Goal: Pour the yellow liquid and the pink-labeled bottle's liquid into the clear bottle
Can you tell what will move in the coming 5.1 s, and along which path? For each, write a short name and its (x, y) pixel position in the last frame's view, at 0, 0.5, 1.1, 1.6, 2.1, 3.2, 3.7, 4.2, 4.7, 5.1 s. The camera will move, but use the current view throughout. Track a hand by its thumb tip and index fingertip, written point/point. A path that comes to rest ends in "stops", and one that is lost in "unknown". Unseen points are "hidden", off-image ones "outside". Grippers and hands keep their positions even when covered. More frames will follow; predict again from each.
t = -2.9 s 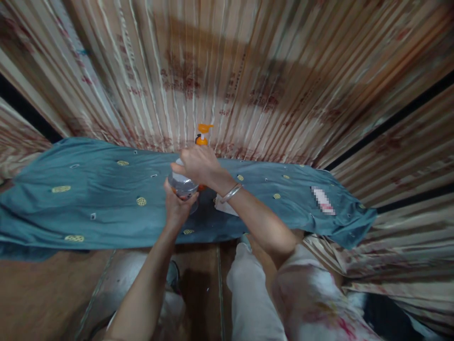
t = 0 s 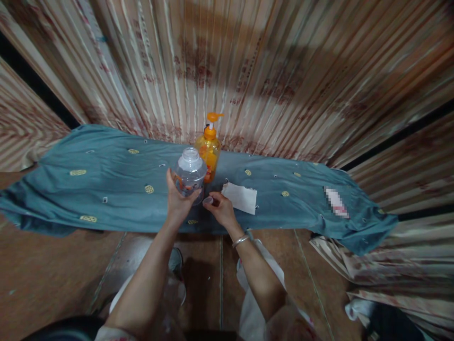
bottle of yellow liquid: (209, 158) (209, 158) (209, 158) (206, 157) (236, 174) (232, 209) stops
orange pump dispenser with tube: (211, 126) (211, 126) (211, 126) (207, 125) (255, 129) (237, 174) (240, 175) (247, 176) stops
right hand: (205, 203)/(207, 196) (204, 208)/(205, 194) (216, 180)/(223, 167) (201, 154)/(211, 138) (232, 170)/(254, 151) (229, 191)/(236, 181) (231, 192)/(240, 180) (236, 191)/(244, 181) stops

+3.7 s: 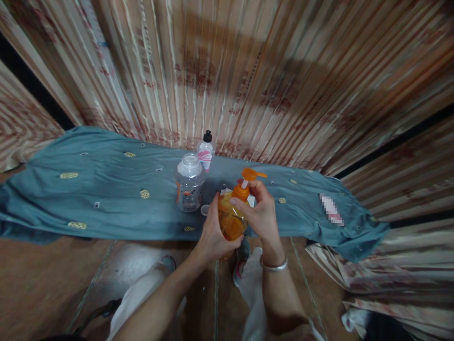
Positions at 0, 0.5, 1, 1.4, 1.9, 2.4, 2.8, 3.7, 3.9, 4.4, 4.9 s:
orange pump dispenser with tube: (245, 184) (249, 184) (249, 184) (249, 183) (249, 183) (249, 184) (250, 184) (280, 169) (308, 149) (399, 107) (389, 110)
left hand: (239, 234)/(217, 194) (241, 235)/(221, 194) (241, 234)/(220, 194) (241, 234)/(220, 194) (241, 234)/(221, 194) (242, 234)/(222, 194) (242, 234)/(222, 194) (244, 235)/(227, 196) stops
right hand: (231, 200)/(240, 187) (236, 198)/(244, 188) (235, 197)/(242, 188) (235, 198)/(243, 188) (237, 197)/(243, 188) (237, 197)/(243, 188) (237, 197)/(243, 188) (268, 178)/(265, 175) (292, 158)/(289, 156) (362, 125)/(357, 124) (358, 126)/(352, 125)

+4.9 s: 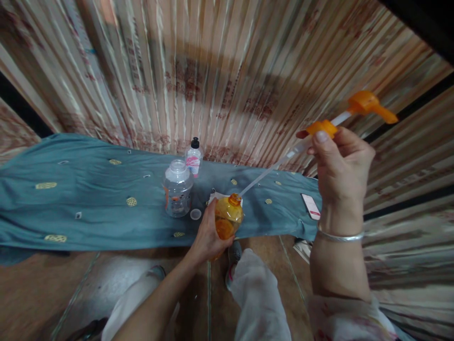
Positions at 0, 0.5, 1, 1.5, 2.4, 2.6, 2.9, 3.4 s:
bottle of yellow liquid: (228, 218) (224, 217) (224, 220) (235, 230) (230, 234) (229, 234) (223, 218) (223, 185)
orange pump dispenser with tube: (328, 126) (281, 112) (217, 173) (217, 178) (220, 176) (220, 176) (220, 176) hidden
left hand: (231, 234)/(215, 199) (229, 233)/(212, 198) (227, 236)/(210, 201) (238, 251)/(224, 209) (231, 254)/(218, 213) (231, 252)/(216, 212) (231, 239)/(207, 199) (234, 204)/(209, 172)
right hand: (314, 136)/(311, 135) (265, 128)/(270, 120) (220, 172)/(219, 171) (222, 178)/(219, 173) (203, 217)/(200, 211) (224, 211)/(221, 202) (230, 213)/(228, 203) unknown

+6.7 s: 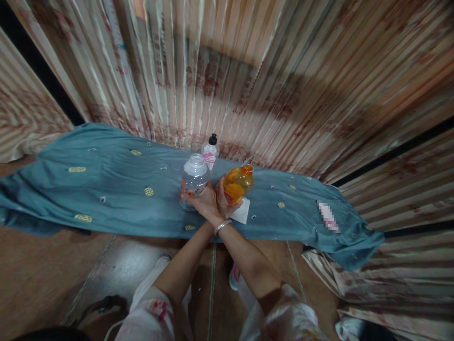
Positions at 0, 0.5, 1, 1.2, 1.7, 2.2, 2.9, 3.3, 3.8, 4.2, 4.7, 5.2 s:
large clear plastic bottle: (194, 182) (199, 172) (288, 197) (292, 208) (281, 205) (275, 207) (279, 207) (278, 207) (282, 207) (283, 207) (284, 206) (288, 208)
bottle of yellow liquid: hidden hidden (237, 185) (235, 185) (236, 187) (237, 191) (240, 189) (242, 189) stops
right hand: (182, 194)/(197, 180) (182, 190)/(194, 175) (269, 215)/(268, 207) (274, 223)/(279, 219) (268, 218)/(278, 204) (264, 220)/(273, 205) (270, 222)/(279, 204) (272, 222)/(280, 203) (276, 222)/(286, 199) (278, 221)/(288, 199) (281, 220)/(290, 196) (287, 222)/(294, 199)

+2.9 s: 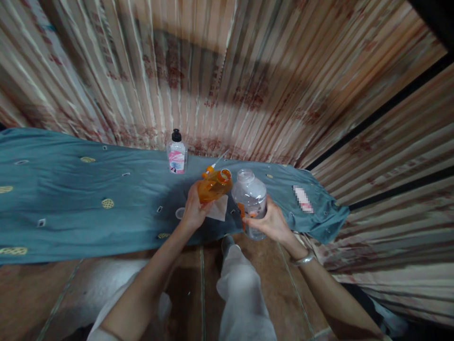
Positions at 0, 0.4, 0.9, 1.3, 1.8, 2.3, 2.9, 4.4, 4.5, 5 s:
large clear plastic bottle: (250, 202) (250, 202) (255, 201) (256, 201) (257, 199) (261, 201) (261, 201) (261, 202) (262, 203) (267, 205)
right hand: (244, 218)/(253, 198) (246, 217)/(254, 197) (250, 216)/(259, 191) (253, 215)/(261, 191) (255, 214)/(262, 188) (261, 215)/(266, 191) (260, 216)/(265, 191) (259, 218)/(264, 194) (262, 218)/(265, 194) (267, 221)/(271, 200)

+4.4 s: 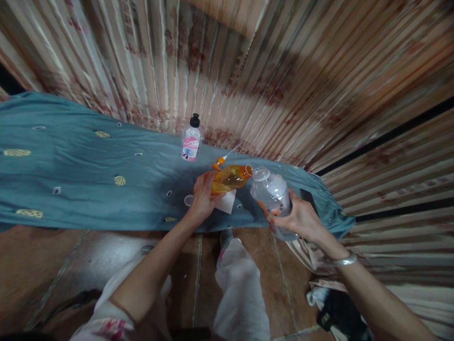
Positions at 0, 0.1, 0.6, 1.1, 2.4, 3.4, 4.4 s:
right hand: (270, 215)/(276, 191) (272, 216)/(277, 192) (277, 220)/(282, 199) (278, 219)/(282, 199) (274, 217)/(279, 196) (266, 208)/(274, 185) (268, 208)/(276, 184)

